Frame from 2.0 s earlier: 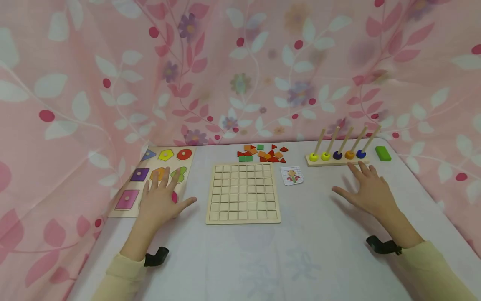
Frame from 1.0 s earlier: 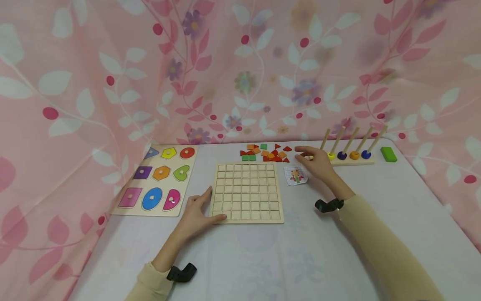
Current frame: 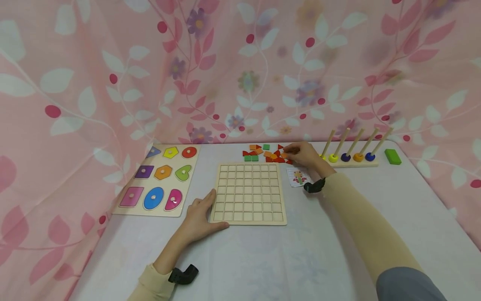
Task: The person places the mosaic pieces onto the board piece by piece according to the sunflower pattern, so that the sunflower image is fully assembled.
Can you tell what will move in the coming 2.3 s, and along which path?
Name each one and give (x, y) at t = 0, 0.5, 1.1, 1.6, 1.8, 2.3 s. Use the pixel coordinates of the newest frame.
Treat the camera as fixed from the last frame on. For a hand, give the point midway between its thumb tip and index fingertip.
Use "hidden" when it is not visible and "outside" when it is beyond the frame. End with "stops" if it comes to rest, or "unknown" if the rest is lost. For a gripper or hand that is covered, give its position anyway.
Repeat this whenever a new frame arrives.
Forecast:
orange square tile: (285, 156) (284, 156) (265, 162) (251, 171) (249, 175) (249, 175)
right hand: (283, 153) (283, 155) (263, 162) (248, 172) stops

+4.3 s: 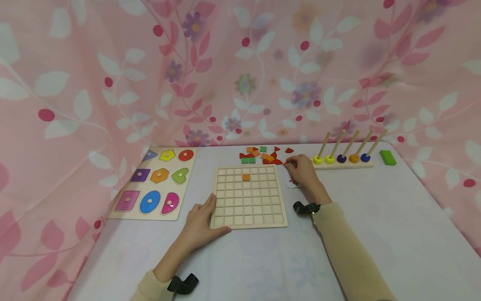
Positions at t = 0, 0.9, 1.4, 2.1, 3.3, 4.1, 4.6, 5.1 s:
red triangle tile: (286, 164) (257, 166) (240, 174) (238, 179) stops
right hand: (285, 163) (256, 168) (238, 175) (237, 177) (238, 178) (257, 148) (262, 145) (254, 148)

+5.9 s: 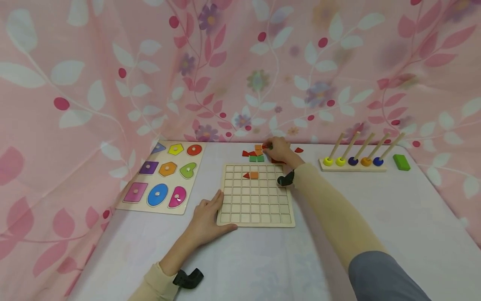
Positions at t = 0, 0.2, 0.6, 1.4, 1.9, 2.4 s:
red triangle tile: (265, 146) (264, 147) (262, 167) (263, 176) stops
right hand: (262, 148) (260, 149) (260, 169) (261, 176) stops

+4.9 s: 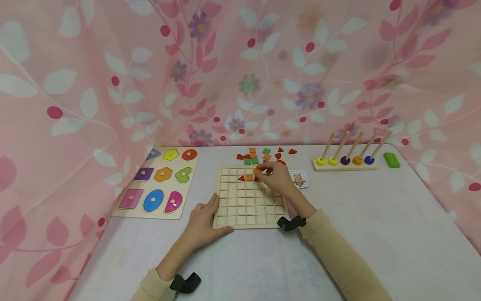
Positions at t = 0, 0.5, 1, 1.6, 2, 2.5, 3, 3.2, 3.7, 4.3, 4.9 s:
orange round tile: (257, 171) (252, 179) (250, 186) stops
orange square tile: (267, 157) (267, 157) (267, 157) (267, 157) (267, 157) (267, 157) (267, 157) (267, 157) (267, 157) (265, 158) (243, 178)
right hand: (255, 172) (249, 181) (247, 188) (248, 188) (247, 186) (265, 158) (268, 156) (267, 157) (267, 157) (263, 159) (242, 180)

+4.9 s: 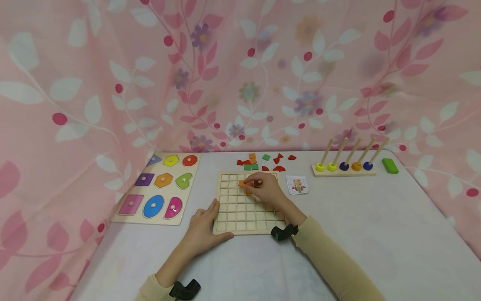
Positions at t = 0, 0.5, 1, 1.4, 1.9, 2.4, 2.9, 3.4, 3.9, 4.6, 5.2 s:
orange square tile: (252, 156) (252, 156) (252, 156) (252, 156) (252, 156) (252, 156) (252, 156) (252, 156) (253, 156) (253, 156) (257, 171)
right hand: (242, 186) (240, 192) (240, 193) (240, 193) (240, 191) (246, 171) (253, 154) (250, 154) (252, 154) (250, 156) (256, 172)

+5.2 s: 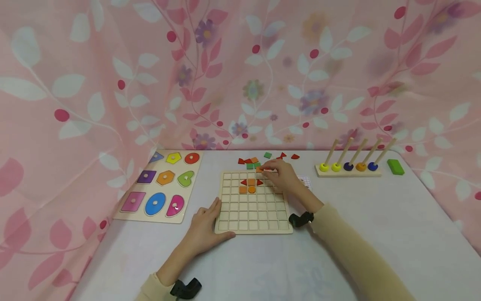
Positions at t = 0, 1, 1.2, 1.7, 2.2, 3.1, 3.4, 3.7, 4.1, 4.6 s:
orange square tile: (259, 170) (260, 189) stops
right hand: (259, 172) (260, 192) (260, 192) (260, 193) (262, 183) (255, 160) (255, 159) (254, 160) stops

